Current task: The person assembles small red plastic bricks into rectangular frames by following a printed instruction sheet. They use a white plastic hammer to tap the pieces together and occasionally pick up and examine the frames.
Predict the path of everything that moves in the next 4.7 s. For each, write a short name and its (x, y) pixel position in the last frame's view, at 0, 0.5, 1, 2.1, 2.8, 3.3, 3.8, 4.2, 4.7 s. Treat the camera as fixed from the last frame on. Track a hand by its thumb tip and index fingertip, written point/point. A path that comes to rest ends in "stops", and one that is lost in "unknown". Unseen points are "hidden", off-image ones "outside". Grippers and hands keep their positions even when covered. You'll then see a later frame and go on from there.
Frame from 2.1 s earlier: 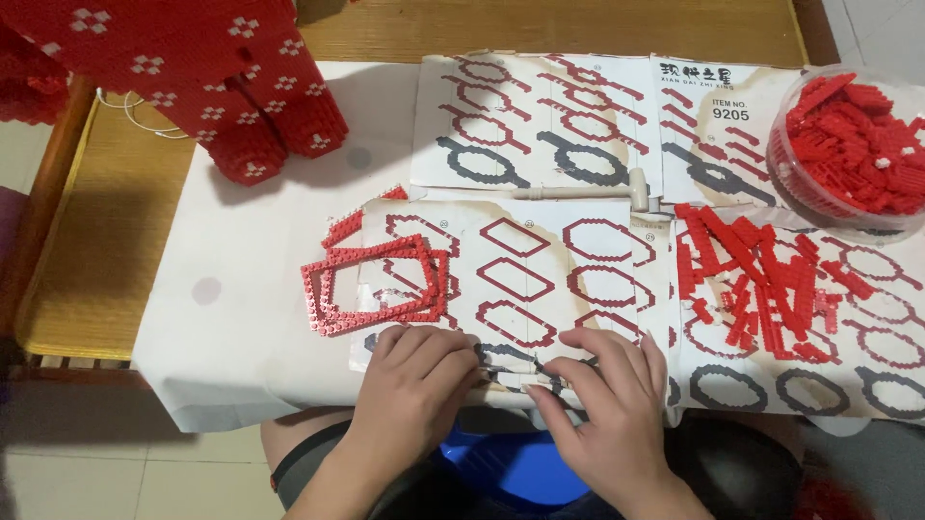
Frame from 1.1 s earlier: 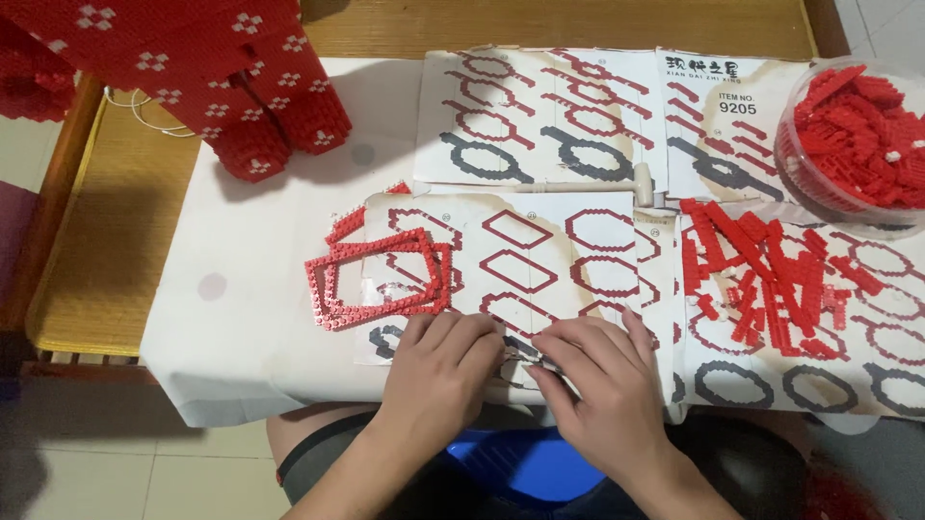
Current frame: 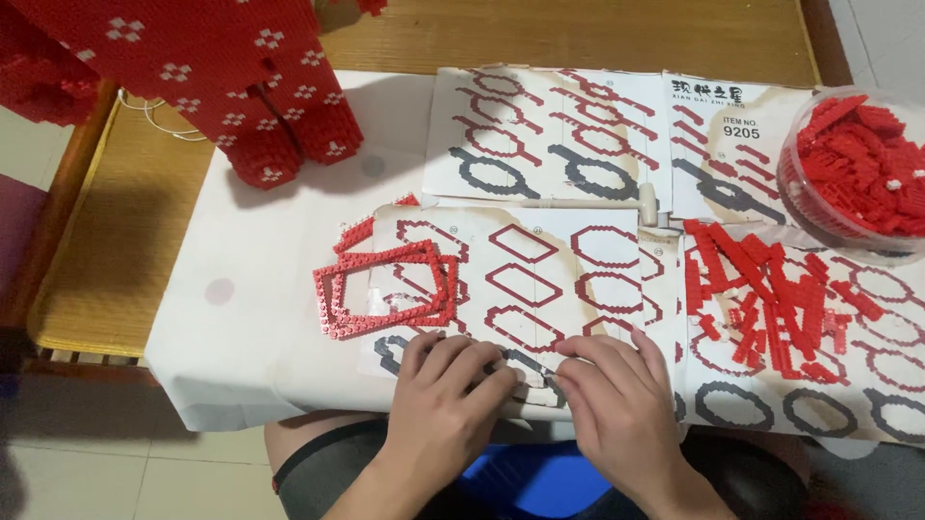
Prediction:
stacked red rectangular brick frames: (386, 290) (386, 290) (386, 290) (386, 290) (386, 290) (389, 289) (385, 273) (393, 257) (509, 265)
left hand: (510, 376)/(511, 378) (514, 376)/(515, 381) (525, 389)/(518, 381) (516, 396)/(512, 379) (534, 436)/(533, 383) (382, 360)/(378, 260) (374, 320)/(372, 236) (398, 306)/(392, 225) (513, 316)/(503, 235)
right hand: (564, 374)/(561, 379) (549, 391)/(565, 388) (561, 375)/(561, 382) (558, 372)/(562, 378) (565, 431)/(552, 382) (758, 374)/(767, 353) (696, 410)/(691, 375) (560, 382)/(569, 351) (567, 368)/(577, 341)

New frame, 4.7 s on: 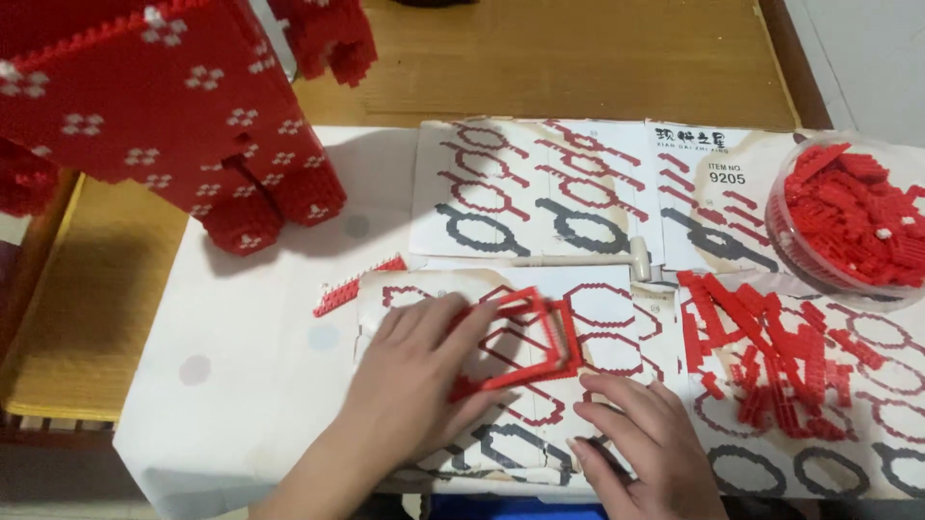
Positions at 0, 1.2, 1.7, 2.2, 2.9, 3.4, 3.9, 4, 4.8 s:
stacked red rectangular brick frames: (506, 347) (523, 350) (520, 355) (556, 408) outside outside outside outside outside
left hand: (512, 393)/(497, 307) (524, 397)/(523, 315) (520, 404)/(522, 316) (545, 448)/(538, 384) outside/(568, 513) outside outside outside outside
right hand: (572, 441)/(580, 411) (576, 420)/(577, 400) (577, 421)/(577, 403) (605, 437)/(617, 380) outside/(648, 493) outside outside outside outside

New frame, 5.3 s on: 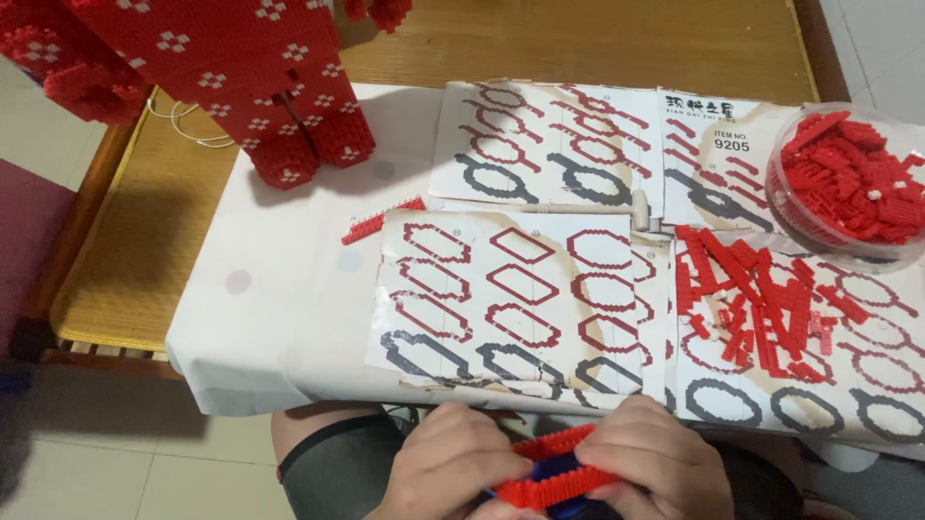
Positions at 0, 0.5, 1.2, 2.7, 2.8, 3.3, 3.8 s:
stacked red rectangular brick frames: (552, 467) (549, 473) (550, 457) (563, 460) (567, 460) (555, 433) (545, 430)
left hand: (536, 504)/(530, 465) (542, 513)/(537, 464) (542, 504)/(542, 465) (540, 490)/(540, 447) (552, 504)/(545, 447) (534, 497)/(524, 435) (523, 436)/(525, 418)
right hand: (595, 493)/(581, 452) (599, 499)/(563, 469) (604, 498)/(578, 459) (624, 505)/(596, 465) (611, 491)/(593, 463) (597, 459)/(588, 440) (608, 488)/(593, 460)

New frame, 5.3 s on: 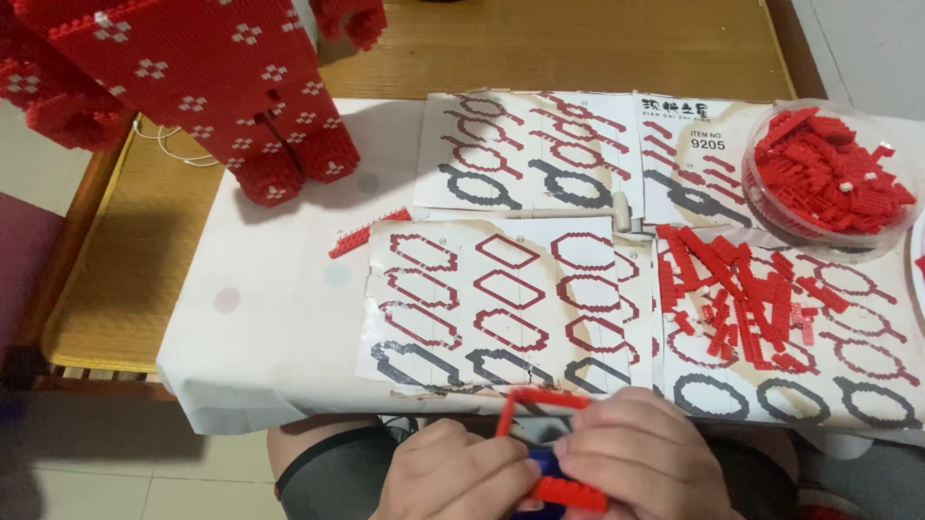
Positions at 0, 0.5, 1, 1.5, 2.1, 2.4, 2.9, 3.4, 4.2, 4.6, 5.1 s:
stacked red rectangular brick frames: (552, 448) (548, 455) (541, 452) (544, 454) (543, 461) (548, 461) (546, 452) (550, 463) (540, 453) (525, 454) (482, 381)
left hand: (533, 503)/(534, 466) (511, 498)/(520, 457) (502, 497)/(506, 458) (512, 495)/(508, 454) (518, 498)/(507, 456) (508, 474)/(509, 454) (537, 456)/(521, 447) (528, 442)/(541, 451) (517, 459)/(524, 446) (518, 467)/(524, 457) (506, 428)/(516, 421)
right hand: (571, 518)/(563, 460) (554, 503)/(563, 446) (565, 505)/(576, 446) (566, 485)/(575, 452) (580, 482)/(576, 456) (560, 514)/(579, 453) (558, 487)/(562, 447) (563, 498)/(557, 457) (576, 514)/(571, 442) (580, 480)/(565, 422) (582, 405)/(589, 365)

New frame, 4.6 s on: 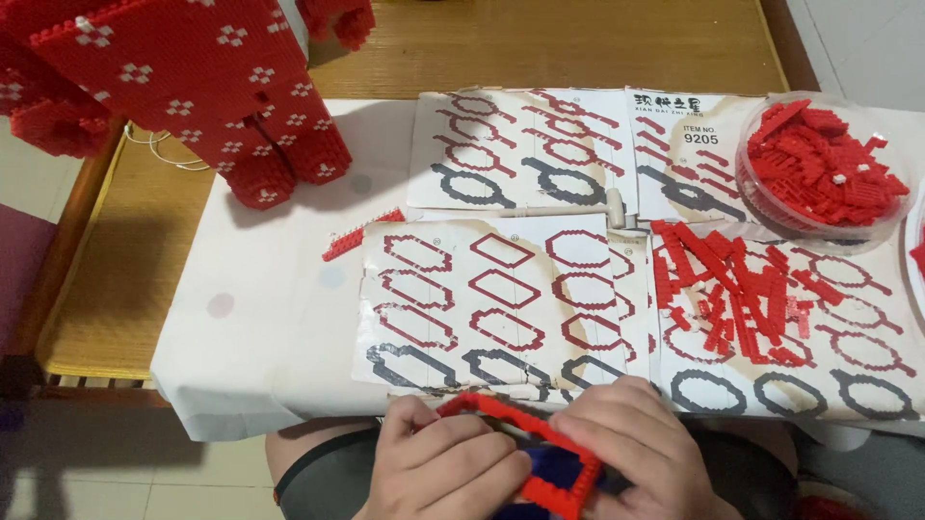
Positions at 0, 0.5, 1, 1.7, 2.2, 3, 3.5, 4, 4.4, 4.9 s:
stacked red rectangular brick frames: (520, 454) (476, 381) (447, 236) (447, 229) (438, 214) stops
jagged red brick strip: hidden hidden hidden hidden hidden (739, 293) (766, 269) (508, 304) (510, 300) (501, 317)
left hand: (513, 468)/(519, 457) (501, 428)/(511, 420) (494, 255)/(484, 251) (446, 256)/(423, 201) (430, 241)/(415, 230) (428, 241)/(413, 214) (430, 238)/(415, 225) (421, 235)/(414, 222) (432, 250)/(428, 254) (474, 331)/(462, 334)
right hand: (576, 479)/(561, 421) (578, 403)/(585, 363) (565, 383)/(566, 357) (566, 384)/(566, 357) (568, 386)/(567, 354) (759, 325)/(779, 306) (771, 326)/(765, 318) (558, 294)/(543, 299) (562, 299)/(550, 286) (532, 319)/(533, 301)

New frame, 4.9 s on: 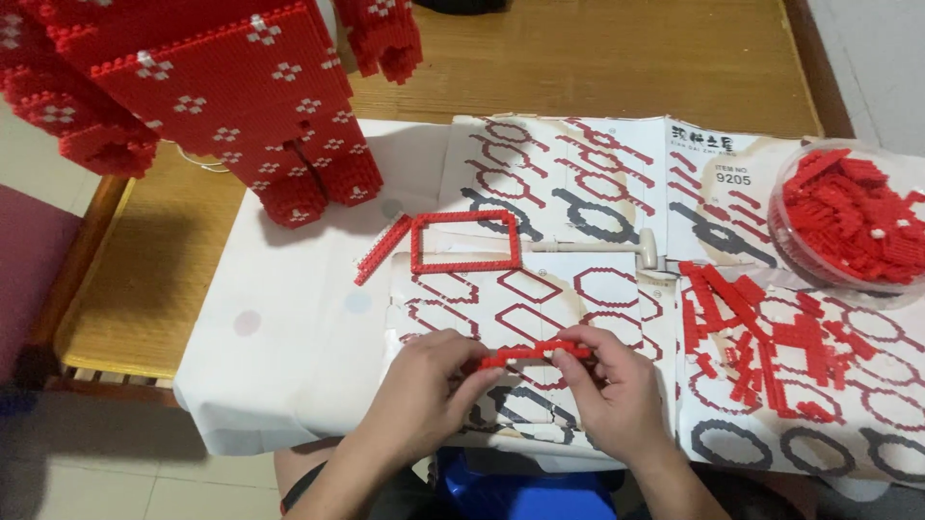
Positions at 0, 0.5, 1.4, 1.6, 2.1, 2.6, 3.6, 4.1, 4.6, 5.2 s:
jagged red brick strip: (529, 354) (519, 343) (492, 328) (491, 332) (507, 355) (498, 374) (576, 348) (517, 387) (503, 381) (485, 361)
left hand: (503, 370)/(489, 370) (473, 362)/(479, 342) (473, 341)/(467, 326) (462, 350)/(470, 334) (478, 360)/(484, 355) (494, 382)/(491, 373) (483, 364)/(492, 343) (494, 390)/(503, 373) (490, 387)/(500, 382) (471, 369)/(476, 374)
right hand: (560, 357)/(560, 338) (572, 353)/(570, 330) (594, 349)/(590, 333) (593, 350)/(590, 334) (589, 352)/(585, 337) (507, 374)/(505, 371) (586, 355)/(582, 338) (509, 401)/(515, 374) (519, 390)/(517, 380) (526, 383)/(521, 366)

